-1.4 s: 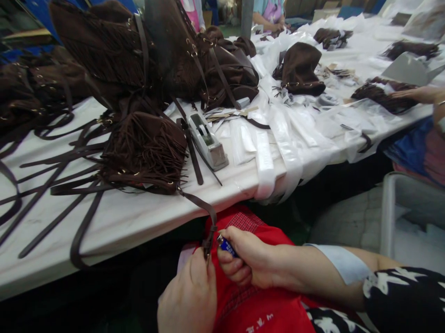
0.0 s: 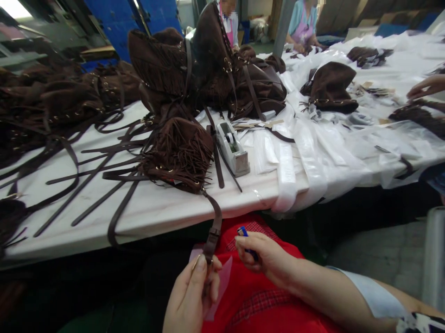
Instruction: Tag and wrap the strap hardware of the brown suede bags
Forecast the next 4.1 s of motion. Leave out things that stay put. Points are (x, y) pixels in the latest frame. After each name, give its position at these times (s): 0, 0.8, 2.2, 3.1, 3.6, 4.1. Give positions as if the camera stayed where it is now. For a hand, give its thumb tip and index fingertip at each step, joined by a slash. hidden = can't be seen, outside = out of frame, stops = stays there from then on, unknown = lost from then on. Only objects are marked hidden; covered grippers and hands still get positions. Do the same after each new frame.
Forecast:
brown fringed suede bag with buckle strap: (181, 155) (176, 158) (176, 157) (178, 157) (169, 161) (160, 166)
blue lighter: (246, 240) (221, 229) (233, 225) (230, 230) (261, 165) hidden
clear plastic sleeve: (220, 285) (202, 278) (239, 301) (232, 266) (207, 280) (178, 297)
left hand: (208, 255)/(216, 268) (181, 255)/(195, 255) (213, 270)/(221, 284) (222, 282)/(222, 281) unknown
right hand: (236, 240)/(246, 254) (208, 246)/(217, 245) (217, 238)/(220, 235) (215, 245)/(217, 241) (260, 166)/(254, 173) (199, 270)/(199, 282)

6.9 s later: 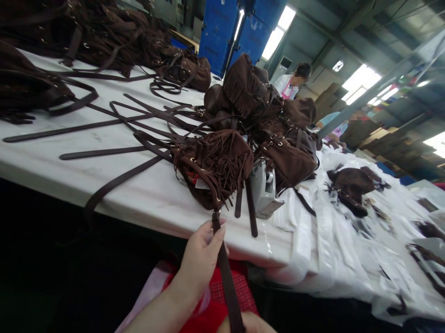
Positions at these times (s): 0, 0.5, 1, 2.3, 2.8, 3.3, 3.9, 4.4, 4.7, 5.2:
brown fringed suede bag with buckle strap: (214, 168) (214, 169) (215, 169) (224, 180) (216, 179) stops
clear plastic sleeve: (204, 298) (205, 243) (188, 299) outside (160, 320) outside outside (163, 329) (169, 327) outside
left hand: (224, 226)/(225, 222) (209, 229)/(212, 219) (210, 244)/(203, 223) (155, 323)/(158, 320) (165, 326)/outside outside outside (173, 330)/outside outside outside

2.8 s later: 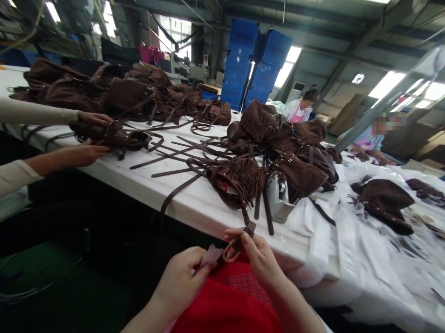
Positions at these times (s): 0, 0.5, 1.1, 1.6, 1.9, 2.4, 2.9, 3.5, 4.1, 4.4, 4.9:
clear plastic sleeve: (210, 259) (219, 274) (207, 278) (211, 268) (214, 268) (211, 279) (216, 270) (220, 257) (218, 264) (220, 258) (213, 278)
left hand: (213, 262)/(217, 271) (223, 275)/(227, 283) (217, 271)/(219, 281) (216, 268)/(223, 275) (217, 272)/(225, 277) (226, 269)/(221, 282) (228, 264)/(226, 275) (227, 267)/(227, 265) (232, 261)/(232, 261) (233, 264)/(231, 264) (233, 245)/(230, 262)
right hand: (243, 234)/(226, 235) (227, 246)/(217, 246) (243, 244)/(237, 234) (238, 249)/(234, 237) (237, 250)/(232, 238) (232, 258)/(227, 245) (238, 244)/(226, 240) (236, 242)/(232, 234) (234, 246)/(232, 238) (246, 228)/(234, 231) (235, 234)/(226, 237)

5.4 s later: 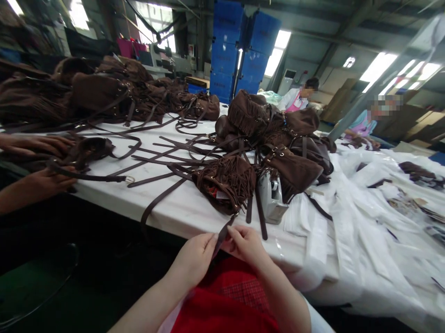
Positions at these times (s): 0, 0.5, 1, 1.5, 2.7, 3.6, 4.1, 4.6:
clear plastic sleeve: (218, 245) (218, 249) (224, 243) (218, 258) (209, 276) (225, 261) (223, 244) (230, 243)
left hand: (220, 236)/(221, 252) (230, 213)/(229, 228) (220, 258)/(212, 267) (222, 248)/(227, 261) (197, 261)/(197, 273) (221, 275)/(219, 285) (227, 233)/(219, 252) (236, 247)/(232, 256)
right hand: (226, 227)/(227, 239) (241, 218)/(237, 207) (240, 218)/(237, 209) (239, 216)/(239, 220) (210, 284)/(209, 273) (216, 268)/(213, 261) (224, 251)/(219, 253) (239, 257)/(231, 261)

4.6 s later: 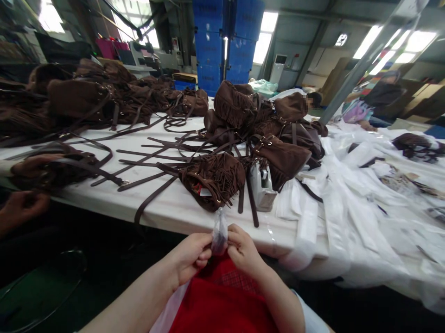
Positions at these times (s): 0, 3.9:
right hand: (229, 246)/(222, 250) (311, 193)/(306, 197)

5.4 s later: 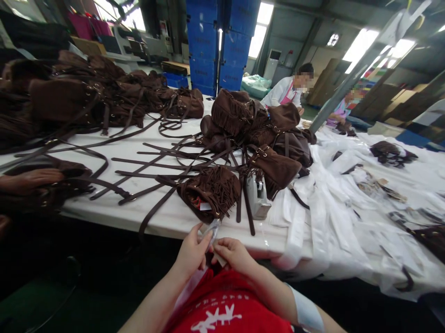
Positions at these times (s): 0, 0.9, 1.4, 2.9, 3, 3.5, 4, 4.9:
clear plastic sleeve: (209, 232) (205, 235) (204, 235) (205, 234) (205, 233) (207, 233) (208, 235) (206, 242)
brown paper hang tag: (220, 258) (212, 255) hidden (211, 252) (211, 252) (214, 249) (210, 254) (213, 261)
left hand: (212, 229)/(205, 224) (206, 232)/(205, 241) (204, 234)/(201, 245) (201, 230)/(199, 241) (201, 231)/(199, 242) (202, 231)/(205, 244) (205, 243)/(211, 244) (201, 246)/(204, 262)
right hand: (214, 243)/(213, 250) (204, 244)/(205, 254) (202, 245)/(209, 245) (205, 225)/(207, 228) (205, 224)/(208, 229) (205, 224)/(206, 232) (206, 227)/(211, 233) (197, 224)/(198, 231)

